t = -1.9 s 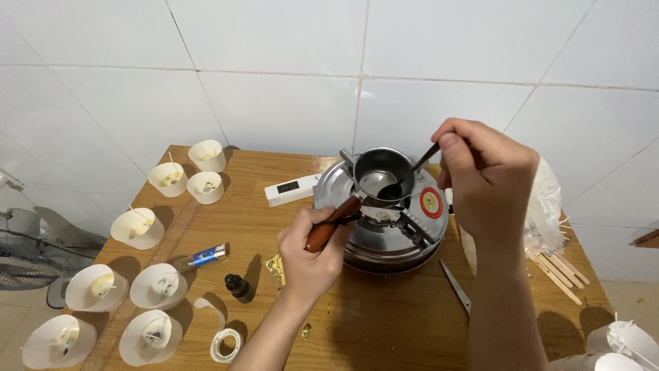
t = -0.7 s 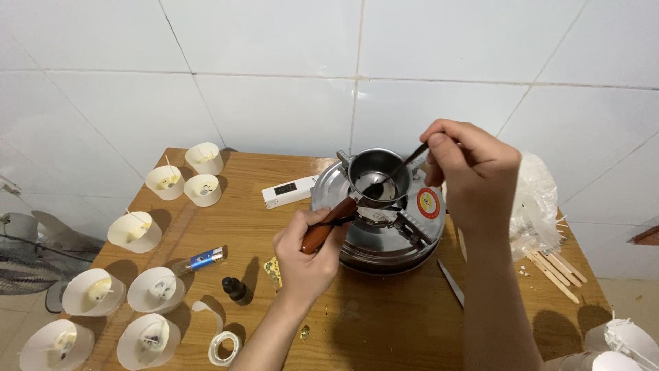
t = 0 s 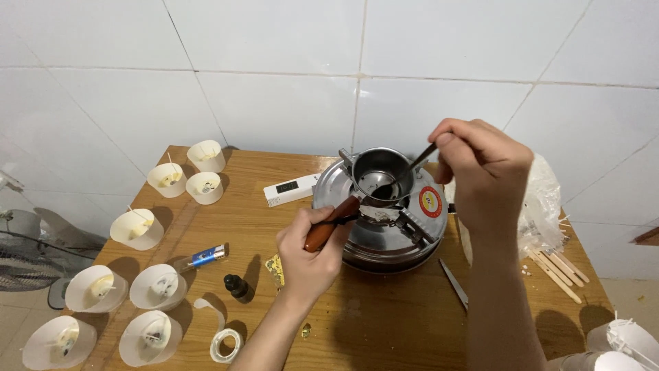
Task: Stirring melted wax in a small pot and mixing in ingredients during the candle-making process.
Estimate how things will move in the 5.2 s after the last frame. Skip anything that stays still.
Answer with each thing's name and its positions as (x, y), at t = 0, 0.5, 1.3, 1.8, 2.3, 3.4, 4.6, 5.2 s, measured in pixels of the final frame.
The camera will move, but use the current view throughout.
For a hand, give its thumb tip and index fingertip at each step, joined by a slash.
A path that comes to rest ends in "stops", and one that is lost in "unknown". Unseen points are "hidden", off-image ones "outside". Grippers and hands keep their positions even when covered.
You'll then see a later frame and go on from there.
metal spoon: (409, 170) (397, 162) (406, 171) (396, 152) (413, 155) (403, 173) (407, 156) (410, 166)
right hand: (445, 136)/(431, 142) (429, 135)/(416, 141) (445, 135)/(430, 150) (438, 131)/(422, 139) (464, 127)/(443, 134) (447, 141)/(429, 153) (452, 129)/(436, 137) (452, 133)/(436, 143)

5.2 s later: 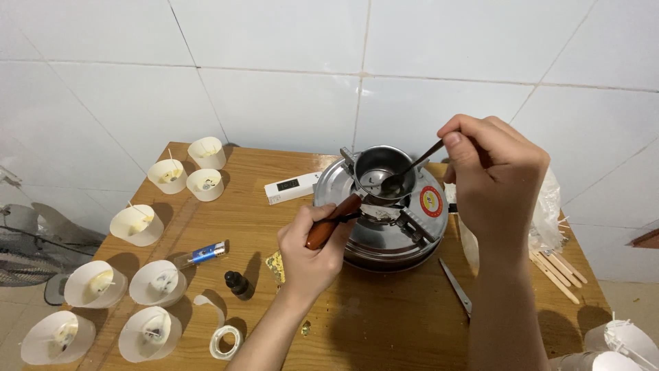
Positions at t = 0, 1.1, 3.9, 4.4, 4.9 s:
small steel pot with wooden handle: (381, 176) (354, 262) (330, 291) stops
metal spoon: (414, 165) (389, 227) (353, 295) stops
left hand: (349, 220)/(338, 217) (324, 326)/(305, 318) (315, 360)/(293, 346) stops
right hand: (456, 133)/(439, 142) (430, 191)/(412, 196) unknown

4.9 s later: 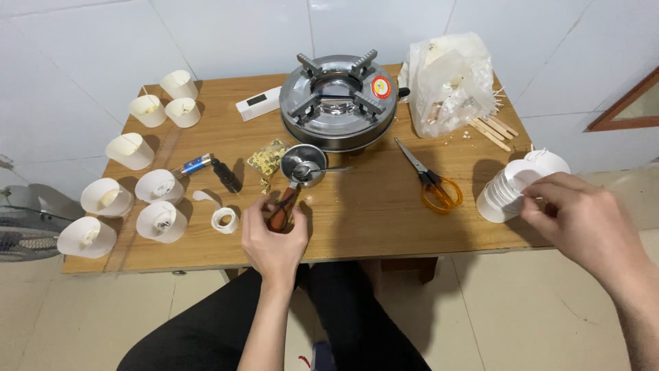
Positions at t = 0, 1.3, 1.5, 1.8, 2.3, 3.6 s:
empty white paper cup: (523, 179) (359, 188) stops
left hand: (293, 207)/(270, 196) (285, 208)/(250, 196) (284, 203)/(247, 195) (282, 203)/(247, 198) (296, 219)/(271, 211) (359, 229)/(345, 216)
right hand: (532, 203)/(529, 197) (383, 197)/(387, 189) (387, 193)/(395, 199) (388, 191)/(393, 204) (532, 240)/(536, 247) (557, 163)/(545, 171)

